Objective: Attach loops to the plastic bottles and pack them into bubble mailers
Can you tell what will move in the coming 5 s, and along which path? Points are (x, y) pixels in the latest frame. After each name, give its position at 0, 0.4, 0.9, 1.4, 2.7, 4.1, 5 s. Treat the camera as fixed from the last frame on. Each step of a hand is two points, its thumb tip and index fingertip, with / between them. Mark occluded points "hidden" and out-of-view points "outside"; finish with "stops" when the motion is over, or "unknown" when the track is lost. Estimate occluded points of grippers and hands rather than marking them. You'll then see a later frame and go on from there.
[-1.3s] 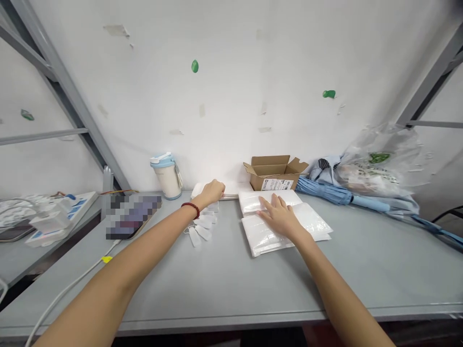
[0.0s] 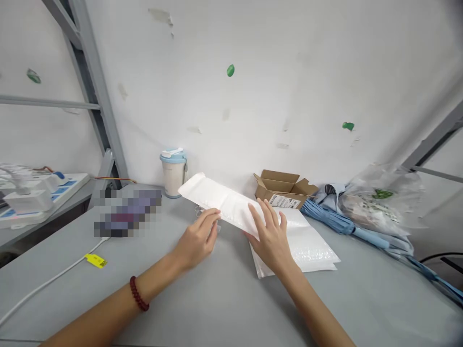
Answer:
white bubble mailer: (226, 203) (238, 205) (252, 236) (268, 240) (275, 241) stops
small plastic bottle with loop: (208, 242) (208, 242) (208, 242) (208, 242) (207, 226) hidden hidden
left hand: (215, 225)/(224, 217) (207, 212)/(209, 203) (219, 229)/(220, 227) (217, 218)/(214, 226) (204, 214)/(201, 218) (202, 206)/(202, 209) (197, 206)/(200, 200)
right hand: (252, 226)/(251, 205) (275, 227)/(256, 211) (249, 253)/(242, 216) (252, 241)/(247, 219) (255, 237)/(251, 221) (254, 236)/(251, 221) (253, 241)/(247, 225)

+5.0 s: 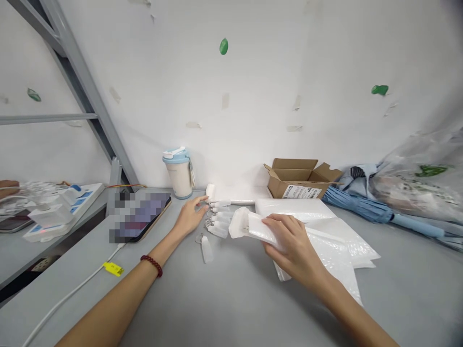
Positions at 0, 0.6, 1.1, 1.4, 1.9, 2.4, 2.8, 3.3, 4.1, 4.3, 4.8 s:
white bubble mailer: (293, 243) (301, 240) (300, 242) (297, 242) (297, 248) (293, 252) (290, 249) (285, 254) (248, 233) (254, 235) (256, 238)
small plastic bottle with loop: (221, 203) (221, 210) (230, 219) (235, 225) hidden hidden hidden hidden hidden hidden hidden
left hand: (207, 207)/(209, 199) (205, 200)/(209, 197) (220, 215)/(220, 212) (224, 220)/(225, 217) (237, 232)/(238, 233) (245, 253)/(253, 257) (224, 222)/(225, 220) (250, 257)/(246, 256) (242, 235)/(241, 218) (246, 241)/(247, 228) (243, 242)/(243, 235)
right hand: (270, 242)/(262, 225) (274, 236)/(267, 221) (271, 240)/(269, 216) (272, 243)/(268, 218) (271, 248)/(263, 223) (267, 259)/(256, 231) (266, 254)/(259, 226) (268, 263)/(256, 226) (271, 240)/(249, 222) (271, 236)/(250, 221) (258, 246)/(239, 238)

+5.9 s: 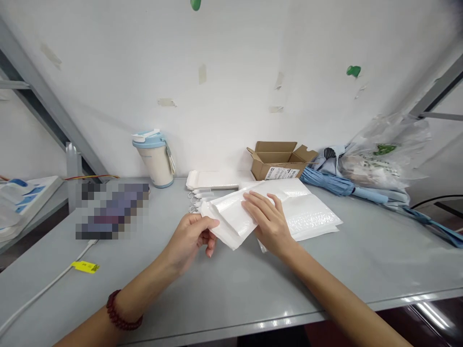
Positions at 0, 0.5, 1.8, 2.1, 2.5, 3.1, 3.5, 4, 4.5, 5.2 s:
white bubble mailer: (242, 209) (242, 217) (253, 210) (263, 190) (283, 192) (280, 187) stops
white bubble mailer: (216, 179) (216, 179) (216, 179) (216, 179) (216, 179) (216, 179) (216, 179) (222, 180) (211, 175) (240, 189)
left hand: (220, 221)/(212, 239) (215, 226)/(202, 241) (211, 218)/(227, 210) (225, 197)/(225, 204) (259, 189)/(248, 196) (246, 182)/(244, 187) (219, 186)/(218, 186) (213, 182)/(214, 184) (197, 178)/(198, 178) (218, 205)/(221, 207)
right hand: (255, 211)/(242, 205) (254, 211)/(240, 203) (254, 213)/(243, 208) (276, 195)/(269, 189) (289, 186)/(281, 181) (274, 191)/(271, 186) (275, 191)/(272, 184) (271, 191)/(268, 188) (267, 193)/(269, 185) (268, 203)/(251, 188)

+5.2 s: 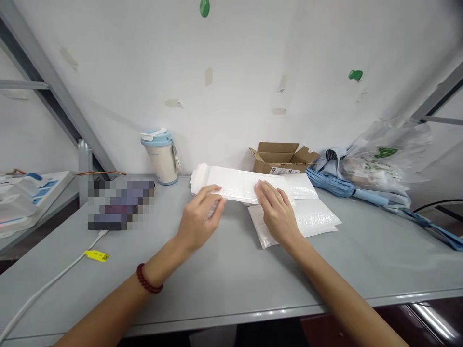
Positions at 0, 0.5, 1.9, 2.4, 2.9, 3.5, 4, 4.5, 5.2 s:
white bubble mailer: (242, 185) (249, 194) (269, 212) (271, 217) (267, 217) (274, 215) (272, 214) (265, 218) (252, 220)
small plastic bottle with loop: (196, 230) (196, 230) (205, 225) (224, 210) hidden hidden hidden hidden hidden
left hand: (221, 201)/(224, 203) (216, 197)/(217, 195) (194, 226)/(192, 229) (219, 209)/(221, 216) (193, 205)/(197, 206) (197, 208)/(197, 211) (205, 196)/(205, 199) (216, 201)/(215, 194) (232, 217)/(231, 222)
right hand: (269, 201)/(253, 186) (258, 209)/(245, 192) (250, 216)/(247, 196) (247, 221)/(241, 204) (249, 226)/(243, 200) (252, 224)/(246, 199) (252, 224)/(245, 198) (250, 224)/(242, 200) (242, 229)/(228, 216)

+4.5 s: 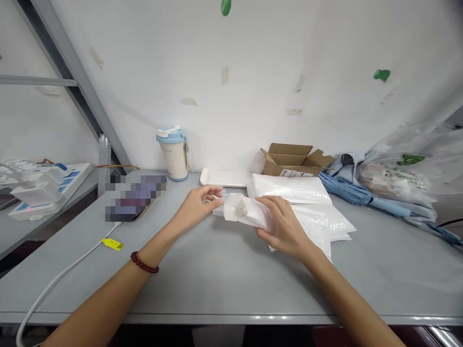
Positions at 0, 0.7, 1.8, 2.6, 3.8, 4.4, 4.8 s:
white bubble mailer: (281, 221) (265, 225) (311, 210) (302, 199) (304, 190) stops
white bubble mailer: (226, 177) (226, 177) (226, 177) (226, 177) (234, 153) (253, 188) (256, 201)
left hand: (227, 200)/(226, 193) (242, 217)/(241, 222) (258, 215)/(249, 230) (231, 183)/(232, 182) (218, 163)/(219, 165) (246, 203)/(250, 199) (228, 201)/(227, 199)
right hand: (260, 225)/(254, 201) (252, 230)/(239, 216) (281, 207)/(271, 202) (271, 201)/(274, 197) (274, 201)/(274, 188) (287, 202)/(273, 201) (290, 209)/(274, 205)

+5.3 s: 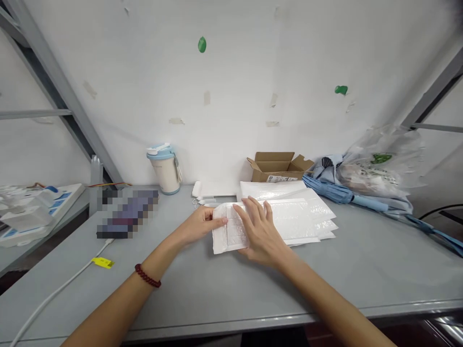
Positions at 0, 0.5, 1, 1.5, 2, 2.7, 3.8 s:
white bubble mailer: (264, 224) (272, 218) (273, 220) (273, 222) (275, 222) (272, 224) (255, 216)
small plastic bottle with loop: hidden (208, 220) (216, 213) (227, 217) hidden hidden hidden
left hand: (231, 219)/(231, 225) (201, 220)/(199, 221) (210, 222)/(205, 229) (217, 221)/(218, 219) (224, 221)/(232, 220) (236, 225)/(236, 229) (229, 217)/(230, 215)
right hand: (238, 242)/(234, 207) (248, 227)/(250, 195) (242, 226)/(245, 201) (245, 224)/(242, 206) (245, 222)/(242, 207) (243, 228)/(238, 211) (249, 227)/(246, 202)

